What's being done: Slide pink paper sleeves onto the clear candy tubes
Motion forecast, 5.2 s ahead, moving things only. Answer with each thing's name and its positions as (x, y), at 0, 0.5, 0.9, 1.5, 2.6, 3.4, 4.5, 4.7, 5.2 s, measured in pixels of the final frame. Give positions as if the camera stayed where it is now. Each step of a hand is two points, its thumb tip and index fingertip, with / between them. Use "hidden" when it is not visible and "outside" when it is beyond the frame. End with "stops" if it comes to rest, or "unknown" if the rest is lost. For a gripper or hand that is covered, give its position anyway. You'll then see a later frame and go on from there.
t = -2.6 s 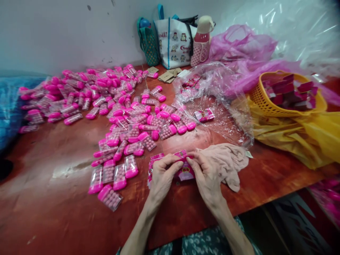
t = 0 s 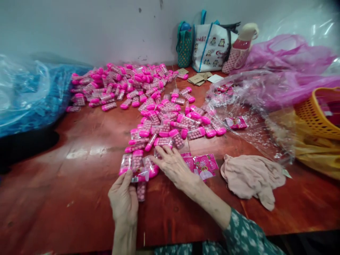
pink printed sleeve: (140, 176) (139, 174) (152, 171) (164, 167) (165, 158) (167, 161) (192, 161) (200, 157) (209, 161)
clear candy tube with pink cap: (152, 164) (166, 161) (173, 184) (177, 186) (179, 180) (175, 183) (185, 187) (187, 183) (193, 184)
left hand: (134, 172)/(132, 172) (131, 167)/(126, 168) (143, 165)/(142, 164) (160, 162)/(163, 155) (175, 167)/(176, 165) (179, 173)/(185, 170) (188, 180)/(193, 182) (194, 181)/(197, 182) (200, 182)/(202, 187)
right hand: (162, 165)/(152, 159) (165, 167)/(163, 164) (169, 183)/(168, 184) (175, 187)/(170, 175) (177, 186)/(177, 176) (183, 190)/(176, 181) (192, 171)/(190, 170) (195, 165)/(193, 170) (200, 164)/(197, 170)

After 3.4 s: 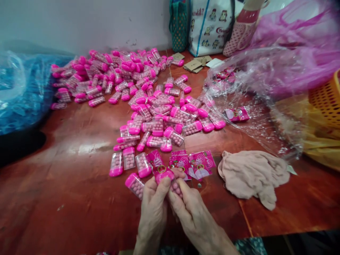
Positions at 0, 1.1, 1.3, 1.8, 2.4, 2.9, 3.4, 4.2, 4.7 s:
pink printed sleeve: (157, 163) (185, 162) (194, 157) (205, 162) (211, 164) (200, 163) (195, 158) (187, 157) (185, 156)
clear candy tube with pink cap: (169, 183) (179, 188) (182, 182) (188, 184) (192, 184) (190, 185) (188, 182) stops
left hand: (170, 176)/(176, 172) (180, 184)/(185, 185) (187, 185)/(191, 186) (193, 186)/(196, 191) (198, 186)/(200, 193) (193, 180)/(197, 181) (187, 177)/(190, 178) (180, 178)/(185, 174) (178, 176)/(182, 178)
right hand: (174, 195)/(168, 184) (183, 176)/(182, 172) (188, 168)/(186, 173) (193, 167)/(190, 173) (193, 168)/(188, 174) (187, 171)/(187, 174) (184, 175)/(182, 182) (194, 166)/(183, 179) (192, 165)/(183, 184)

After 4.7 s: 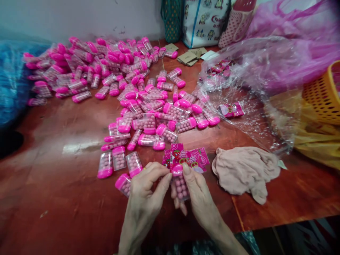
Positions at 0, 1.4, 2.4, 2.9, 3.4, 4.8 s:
pink printed sleeve: (177, 156) (172, 156) (152, 162) (162, 158) (187, 153) hidden
clear candy tube with pink cap: (181, 182) (183, 177) (171, 181) (175, 179) (184, 180) hidden
left hand: (170, 177)/(174, 179) (173, 166)/(173, 161) (160, 172)/(170, 166) (170, 175)/(179, 165) (185, 181)/(188, 177) unknown
right hand: (185, 165)/(175, 185) (172, 180)/(172, 180) (169, 186)/(166, 192) (172, 181)/(166, 178) (188, 165)/(184, 178) unknown

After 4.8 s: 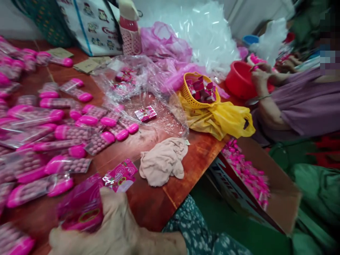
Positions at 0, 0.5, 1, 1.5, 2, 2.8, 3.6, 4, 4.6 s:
pink printed sleeve: hidden (100, 191) (79, 198) (28, 241) (19, 251) outside (17, 249) (28, 245) outside
clear candy tube with pink cap: hidden (87, 234) (79, 238) (73, 254) (73, 248) (53, 253) (72, 239) (76, 237) (76, 229)

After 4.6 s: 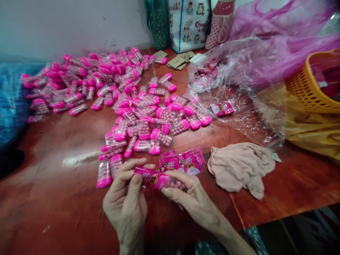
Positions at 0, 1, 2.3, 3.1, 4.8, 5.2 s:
pink printed sleeve: (149, 178) (156, 161) (196, 161) (200, 169) (148, 184) (149, 169)
clear candy tube with pink cap: (173, 183) (173, 180) (180, 180) (177, 185) (167, 201) (170, 190)
left hand: (142, 172)/(142, 175) (163, 174)/(166, 175) (183, 185)/(183, 179) (183, 187)/(182, 181) (153, 183)/(162, 177) (161, 183)/(168, 173)
right hand: (164, 190)/(159, 185) (167, 183)/(164, 185) (182, 168)/(183, 174) (178, 172)/(174, 171) (160, 214)/(155, 198) (163, 196)/(167, 204)

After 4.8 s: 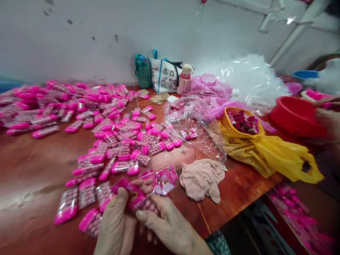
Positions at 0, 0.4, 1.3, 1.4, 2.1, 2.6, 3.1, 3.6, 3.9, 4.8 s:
pink printed sleeve: (129, 193) (130, 182) (131, 190) (131, 190) (133, 182) (135, 185) (137, 177) (130, 181) (136, 181) (162, 178)
clear candy tube with pink cap: (144, 205) (148, 199) (147, 198) (147, 197) (150, 194) (151, 200) (149, 196) (143, 199) (147, 201) (156, 202)
left hand: (135, 189)/(141, 188) (140, 192)/(146, 185) (124, 182)/(127, 183) (123, 183)/(126, 185) (124, 184)/(124, 175) (143, 193)/(145, 192) (142, 190)/(144, 186) (133, 189)/(140, 187) (144, 194)/(153, 187) (159, 201)/(161, 205)
right hand: (139, 213)/(134, 208) (141, 203)/(144, 215) (148, 201)/(142, 189) (148, 201)/(142, 187) (149, 198)/(143, 188) (147, 202)/(143, 195) (145, 205)/(142, 211) (141, 206)/(142, 217) (142, 206)/(140, 213) (153, 186)/(155, 189)

